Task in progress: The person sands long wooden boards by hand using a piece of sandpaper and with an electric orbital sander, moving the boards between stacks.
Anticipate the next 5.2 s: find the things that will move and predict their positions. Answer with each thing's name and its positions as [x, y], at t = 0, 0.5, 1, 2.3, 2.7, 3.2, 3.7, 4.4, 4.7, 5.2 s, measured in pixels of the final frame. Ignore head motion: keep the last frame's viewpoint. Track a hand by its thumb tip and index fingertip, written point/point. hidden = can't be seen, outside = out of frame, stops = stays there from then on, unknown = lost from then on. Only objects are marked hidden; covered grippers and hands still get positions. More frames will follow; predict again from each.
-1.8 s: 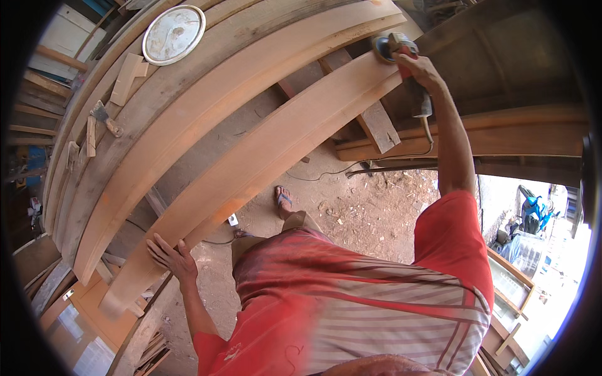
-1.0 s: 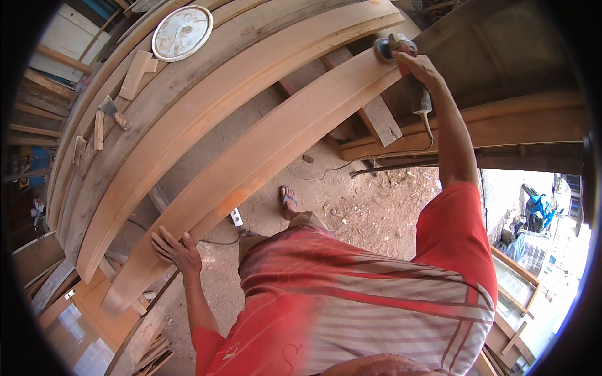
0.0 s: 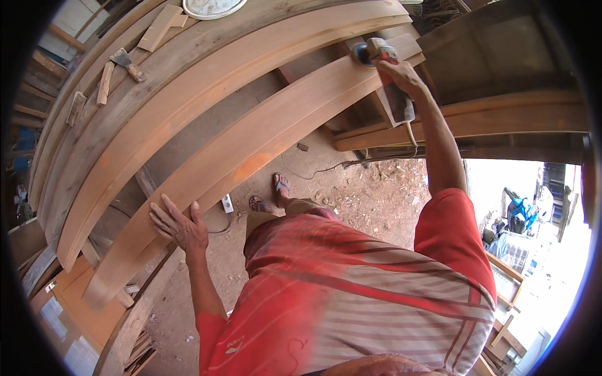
red and grey electric sander: [384, 60] [399, 67] [429, 53] [421, 49] [424, 57] [419, 60] [411, 51] [393, 54] [399, 55] [265, 124]
right hand: [375, 65]/[380, 75] [395, 70]/[398, 76] [425, 49]/[427, 57] [417, 49]/[418, 57] [419, 59]/[419, 66] [412, 61]/[413, 68] [405, 52]/[408, 61] [393, 55]/[398, 60] [393, 54]/[398, 61] [266, 139]/[282, 133]

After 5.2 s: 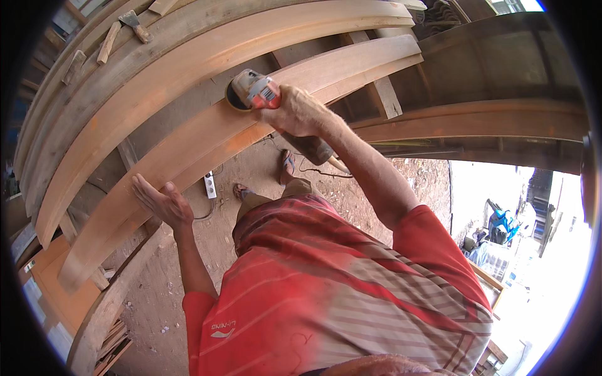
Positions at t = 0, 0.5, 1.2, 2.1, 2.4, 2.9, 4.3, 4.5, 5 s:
red and grey electric sander: [266, 98] [408, 65] [284, 120] [199, 131] [122, 194] [93, 227] [107, 225] [79, 252] [153, 190]
long wooden board: [211, 133] [211, 133] [211, 133] [211, 133] [211, 133] [211, 133] [211, 133] [211, 133] [124, 202]
left hand: [170, 181]/[138, 174] [175, 174]/[146, 165] [178, 198]/[159, 180] [181, 262]/[182, 255] [165, 273]/[168, 267] [151, 295]/[150, 292] [150, 312]/[141, 307] [102, 288]/[106, 286] [76, 272]/[81, 261]
right hand: [266, 112]/[282, 110] [401, 66]/[403, 73] [272, 135]/[288, 133] [192, 144]/[210, 142] [118, 210]/[139, 203] [95, 242]/[105, 230] [96, 235]/[112, 220] [80, 261]/[86, 248] [134, 196]/[158, 185]

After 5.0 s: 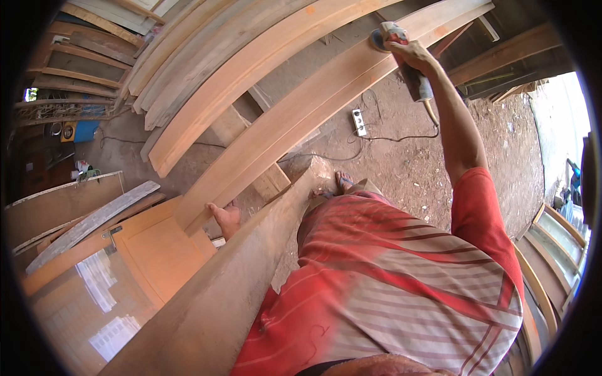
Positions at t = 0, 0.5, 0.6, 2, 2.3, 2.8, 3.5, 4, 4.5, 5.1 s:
red and grey electric sander: [398, 47] [287, 92] [313, 78] [210, 139] [200, 153] [192, 165] [187, 170] [176, 166] stops
long wooden board: [315, 99] [316, 79] [303, 92] [206, 217] stops
left hand: [205, 205]/[214, 194] [194, 185]/[201, 178] [194, 185]/[201, 177] [214, 145]/[241, 134] [194, 151]/[204, 140] [183, 169]/[194, 154] [184, 173]/[195, 163] [172, 176]/[180, 166] [169, 174]/[178, 163] [170, 169]/[181, 159]
right hand: [383, 48]/[391, 52] [287, 100]/[299, 93] [312, 84]/[323, 80] [222, 152]/[219, 143] [205, 159]/[201, 155] [195, 173]/[194, 165] [196, 174]/[192, 165] [185, 170]/[185, 163] stops

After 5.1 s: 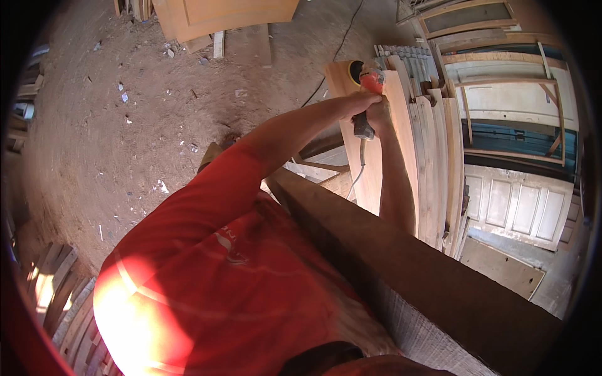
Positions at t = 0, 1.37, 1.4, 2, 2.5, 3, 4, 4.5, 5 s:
red and grey electric sander: [368, 86] [363, 106] [363, 109] [378, 165] [362, 128] [364, 146] [374, 163] [370, 176] [382, 225]
long wooden board: [370, 174] [370, 174] [370, 174] [370, 174] [370, 174] [370, 174] [388, 202] [387, 211] [378, 200]
left hand: [380, 94]/[373, 100] [375, 124]/[371, 128] [375, 126]/[370, 131] [381, 179]/[375, 179] [368, 145]/[367, 149] [367, 165]/[369, 170] [350, 88]/[347, 57] [350, 91]/[343, 59] [344, 92]/[334, 58]
right hand: [362, 92]/[361, 94] [359, 123]/[367, 121] [360, 125]/[368, 123] [371, 167]/[373, 173] [354, 143]/[362, 144] [354, 160]/[363, 162] [366, 163]/[368, 176] [362, 177]/[362, 188] [373, 220]/[367, 225]

